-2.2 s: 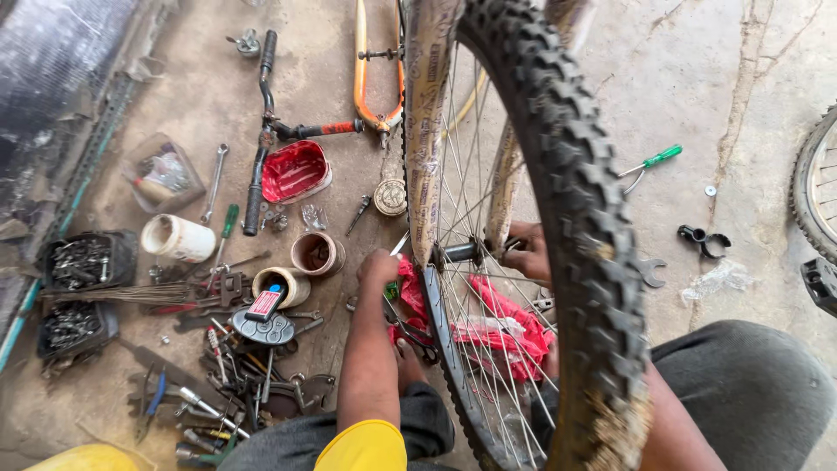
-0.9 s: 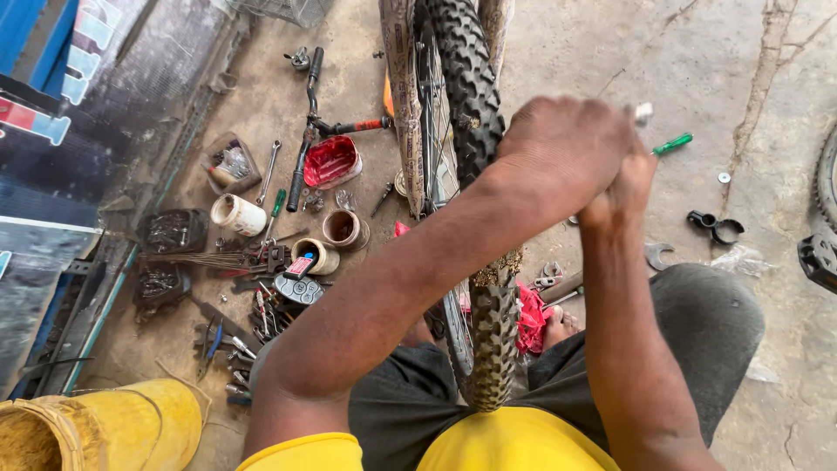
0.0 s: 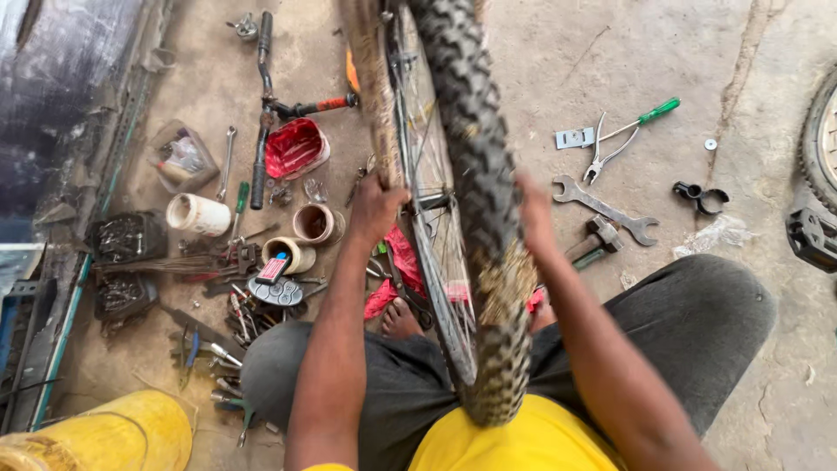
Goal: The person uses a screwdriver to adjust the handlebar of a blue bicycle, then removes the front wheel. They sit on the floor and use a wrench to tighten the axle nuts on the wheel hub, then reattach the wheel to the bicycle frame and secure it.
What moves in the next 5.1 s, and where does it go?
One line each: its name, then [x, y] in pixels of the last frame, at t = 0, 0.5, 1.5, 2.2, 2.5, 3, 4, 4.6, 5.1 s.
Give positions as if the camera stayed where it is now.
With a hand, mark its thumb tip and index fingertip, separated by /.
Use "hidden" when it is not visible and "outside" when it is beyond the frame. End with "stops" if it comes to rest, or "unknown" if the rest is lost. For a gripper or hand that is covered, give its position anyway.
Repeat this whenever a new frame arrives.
silver ring wrench: [511, 194] [475, 216] [493, 75] [513, 69] [524, 67] [567, 164] [578, 77] [367, 139] [391, 236]
bicycle wheel with muddy knobby tire: [464, 203] [422, 215] [463, 207] [462, 207] [465, 205] [474, 205] [488, 195] [425, 241] [464, 185]
bicycle frame with paper-wrapped fork: [375, 92] [346, 80] [372, 99] [371, 105] [376, 107] [379, 113] [395, 99] [321, 75] [373, 116]
left hand: [403, 191]/[395, 188] [395, 183]/[396, 178] [402, 201]/[402, 187] [402, 198]/[401, 180] [403, 201]/[401, 187] [405, 201]/[407, 181] [391, 190]/[401, 181] [384, 148]/[351, 98] [398, 252]/[385, 230]
right hand: [521, 176]/[516, 168] [472, 225]/[475, 203] [519, 116]/[501, 113] [481, 177]/[484, 158] [515, 153]/[511, 124] [534, 187]/[521, 175] [479, 122]/[481, 98] [369, 141]/[367, 123] [429, 100]/[430, 86]

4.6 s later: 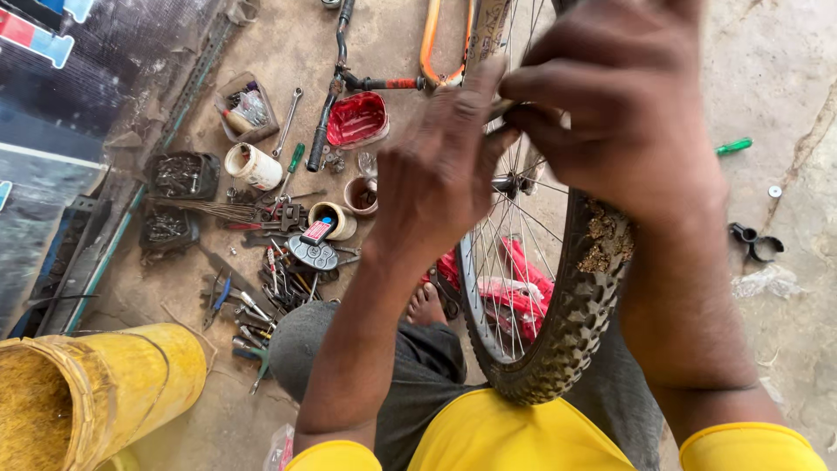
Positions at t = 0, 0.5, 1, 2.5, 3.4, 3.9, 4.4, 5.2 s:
silver ring wrench: [498, 111] [447, 221] [453, 211] hidden [436, 95] hidden hidden hidden
bicycle wheel with muddy knobby tire: [543, 216] [558, 178] [562, 167] [565, 152] [568, 147] [659, 228] [659, 228] [565, 134]
bicycle frame with paper-wrapped fork: [487, 39] [479, 96] [481, 87] [487, 85] [483, 83] [508, 58] [552, 16] [486, 66]
left hand: [502, 125]/[485, 70] [450, 238]/[441, 214] [460, 226]/[461, 227] [411, 185]/[448, 220] [445, 115]/[449, 124] [674, 45]/[684, 39] [711, 76]/[697, 42] outside
right hand: [510, 111]/[517, 92] [538, 90]/[542, 77] [550, 85]/[550, 73] [561, 71]/[550, 58] [583, 65]/[566, 50] [809, 33]/[742, 41] [669, 119]/[657, 107] [523, 248]/[522, 234]

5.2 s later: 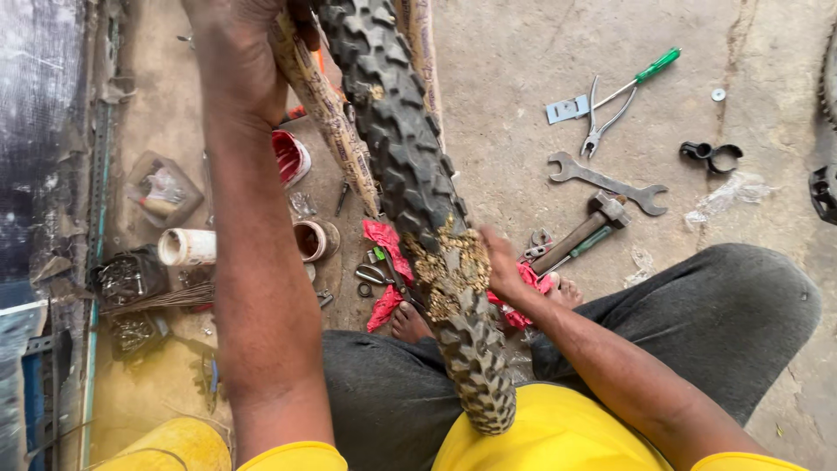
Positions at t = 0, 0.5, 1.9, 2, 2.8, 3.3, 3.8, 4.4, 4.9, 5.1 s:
bicycle wheel with muddy knobby tire: [412, 196] [394, 220] [424, 210] [432, 202] [423, 209] [430, 216] [416, 208] [427, 215] [425, 214] [413, 206]
bicycle frame with paper-wrapped fork: [327, 118] [286, 91] [309, 95] [311, 86] [305, 101] [313, 102] [302, 100] [308, 93] stops
left hand: outside outside/[261, 4] [370, 169]/[372, 178] [372, 172]/[374, 180] [364, 173]/[368, 186] stops
right hand: [475, 242]/[471, 227] [469, 248]/[465, 242] [459, 146]/[461, 135] [476, 185]/[477, 173] [454, 140]/[453, 133] [487, 217]/[481, 201] [470, 222]/[468, 199] [449, 232]/[442, 214] [479, 198]/[458, 207] [462, 214]/[443, 213]

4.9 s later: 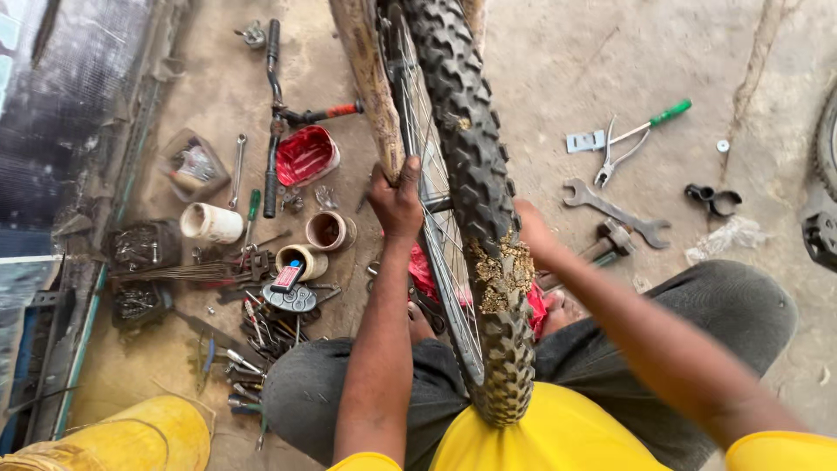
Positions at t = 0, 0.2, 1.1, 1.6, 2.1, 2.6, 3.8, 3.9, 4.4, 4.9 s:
silver ring wrench: hidden hidden hidden hidden [494, 226] [515, 240] [500, 224] [504, 230] [668, 395] [376, 293]
bicycle wheel with muddy knobby tire: [464, 203] [452, 195] [464, 197] [478, 194] [492, 201] [503, 198] [489, 190] [495, 198] [469, 223] [469, 223]
bicycle frame with paper-wrapped fork: [370, 85] [372, 84] [365, 77] [360, 88] [367, 119] [368, 124] [363, 103] [369, 107] [314, 227] [314, 227]
left hand: [414, 162]/[408, 174] [412, 160]/[408, 173] [416, 160]/[406, 173] [416, 157]/[405, 169] [416, 160]/[409, 166] [420, 161]/[412, 173] [416, 156]/[407, 170] [419, 154]/[408, 168] [387, 228]/[389, 221] [390, 310]/[383, 287]
right hand: [504, 206]/[483, 213] [487, 220]/[467, 219] [491, 213]/[476, 215] [486, 208]/[493, 220] [487, 220]/[485, 199] [496, 217]/[491, 200] [492, 203]/[489, 198] [497, 201]/[494, 193] [685, 371]/[648, 312] [582, 193]/[582, 187]

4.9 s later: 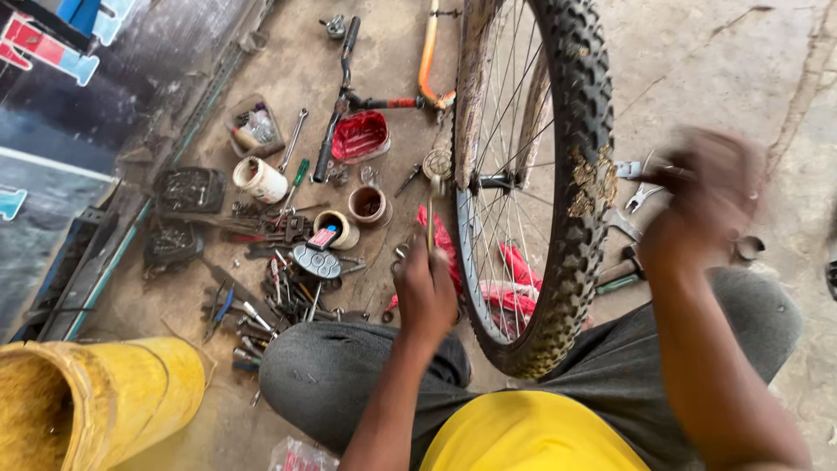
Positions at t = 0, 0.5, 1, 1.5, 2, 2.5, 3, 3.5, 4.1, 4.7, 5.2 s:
silver ring wrench: [430, 235] [447, 222] [445, 210] [449, 203] [444, 239] [446, 203] [439, 250] [447, 236] [449, 194] [449, 205] [445, 212]
bicycle wheel with muddy knobby tire: [534, 181] [539, 179] [538, 174] [540, 162] [542, 169] [542, 168] [530, 187] [538, 182] [540, 167] [535, 178] [535, 176]
bicycle frame with paper-wrapped fork: [471, 89] [471, 89] [471, 89] [471, 89] [471, 89] [499, 85] [471, 121] [472, 111] [474, 86] [474, 94] [471, 86]
left hand: [441, 252]/[437, 233] [450, 233]/[446, 231] [452, 220]/[449, 222] [452, 208]/[441, 192] [454, 220]/[443, 204] [454, 199]/[446, 198] [452, 217]/[439, 202] [461, 205]/[447, 194] [456, 196]/[446, 183] [453, 213]/[448, 201] [450, 207]/[441, 193]
right hand: [648, 165]/[642, 168] [634, 239]/[565, 218] [602, 260]/[556, 220] [595, 268]/[558, 217] [594, 268]/[556, 229] [607, 258]/[560, 228] [516, 162]/[519, 153] [498, 176]/[517, 160] [497, 163]/[507, 151] [498, 170]/[511, 151] [498, 174]/[508, 156]

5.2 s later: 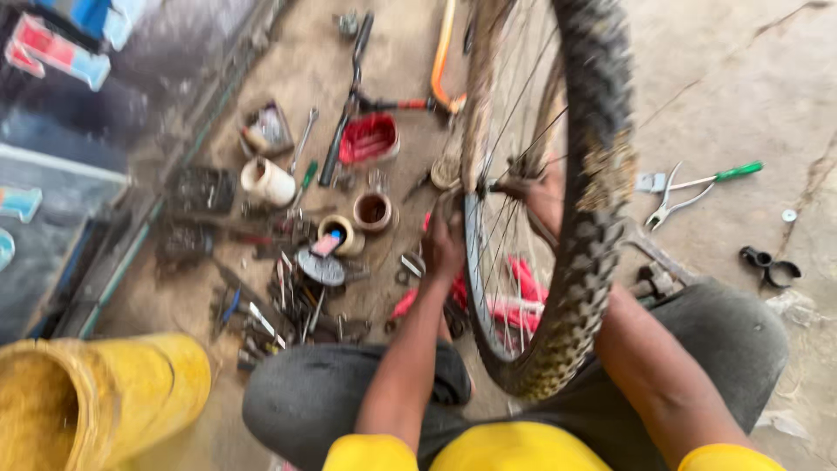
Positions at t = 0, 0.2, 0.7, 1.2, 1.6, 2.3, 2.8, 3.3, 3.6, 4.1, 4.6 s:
bicycle wheel with muddy knobby tire: [547, 186] [538, 192] [532, 188] [542, 189] [557, 189] [539, 189] [559, 193] [542, 191] [544, 184] [550, 184] [570, 187]
bicycle frame with paper-wrapped fork: [479, 92] [471, 107] [467, 96] [472, 100] [483, 104] [473, 98] [485, 101] [477, 101] [475, 96] [476, 101] [486, 111]
left hand: [453, 218]/[444, 202] [456, 231]/[443, 209] [452, 226]/[443, 216] [453, 227]/[450, 221] [448, 231]/[447, 221] [459, 236]/[445, 216] [452, 227]/[447, 226] [453, 232]/[444, 206] [460, 229]/[450, 210] [461, 230]/[450, 207] [450, 225]/[448, 220]
right hand: [507, 183]/[518, 163] [508, 184]/[532, 154] [496, 182]/[501, 173] [502, 182]/[523, 161] [506, 185]/[521, 165] [505, 179]/[511, 162] [508, 183]/[520, 164] [506, 182]/[520, 163] [507, 176]/[527, 151] [507, 176]/[520, 164] [509, 178]/[526, 154]

